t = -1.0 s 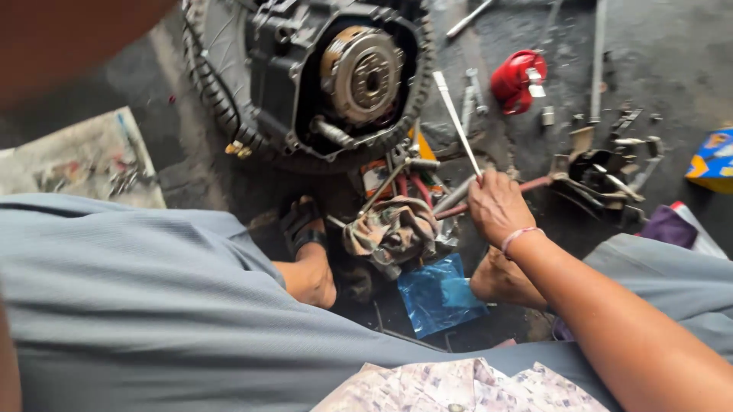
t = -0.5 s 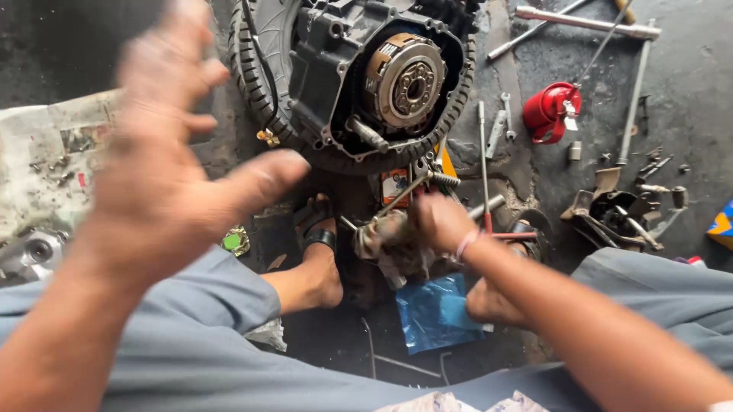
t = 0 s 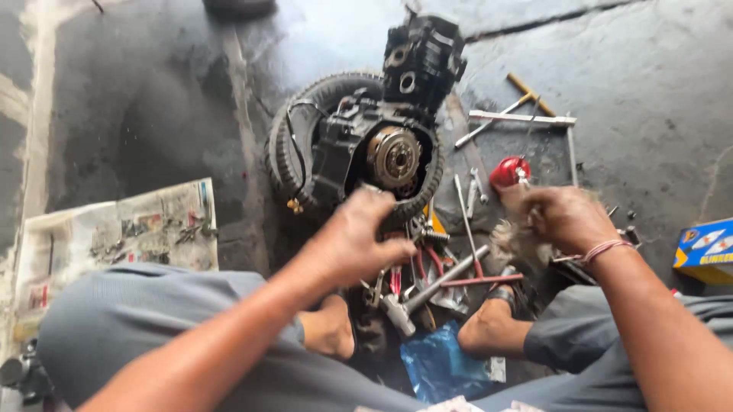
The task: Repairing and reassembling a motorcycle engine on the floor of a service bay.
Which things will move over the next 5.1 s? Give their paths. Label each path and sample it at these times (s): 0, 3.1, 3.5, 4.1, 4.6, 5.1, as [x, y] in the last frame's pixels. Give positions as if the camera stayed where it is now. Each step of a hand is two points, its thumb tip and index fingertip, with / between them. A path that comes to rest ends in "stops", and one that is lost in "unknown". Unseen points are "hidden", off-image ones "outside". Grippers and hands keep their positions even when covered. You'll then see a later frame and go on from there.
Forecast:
dirty beige rag: [515, 238] hidden hidden hidden hidden [413, 330]
small ball bearing: hidden [83, 221] [185, 228] [442, 271] [465, 293] [445, 286]
left hand: [410, 244]/[394, 189] [127, 226]/[120, 221] [263, 242]/[261, 229] [418, 275]/[416, 268] [413, 291]/[429, 296] [397, 284]/[405, 280]

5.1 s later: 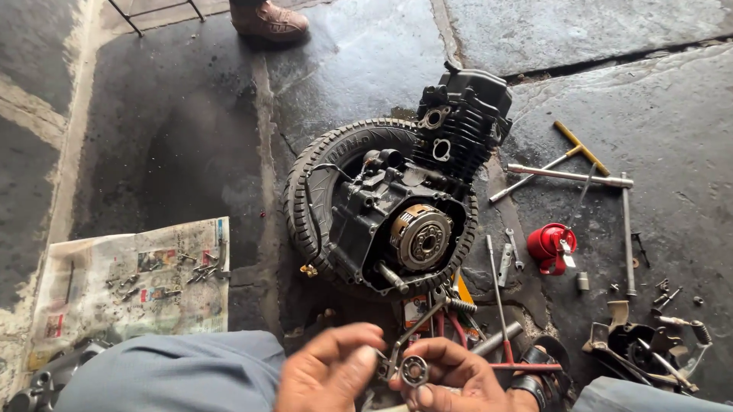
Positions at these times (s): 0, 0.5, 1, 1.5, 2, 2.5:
dirty beige rag: [387, 402] [449, 348] [429, 270] [435, 273] [435, 292] [481, 286]
small ball bearing: [413, 370] [443, 284] [430, 229] stops
left hand: [370, 357]/[378, 351] [315, 222]/[310, 188] [353, 230]/[347, 205] [353, 238]/[350, 216] [344, 242]/[340, 217] [450, 290]/[463, 286]
right hand: [422, 393]/[408, 353] [439, 309]/[438, 289] [429, 249]/[439, 234] [431, 244]/[442, 232] [436, 244]/[453, 255] [558, 245]/[494, 247]

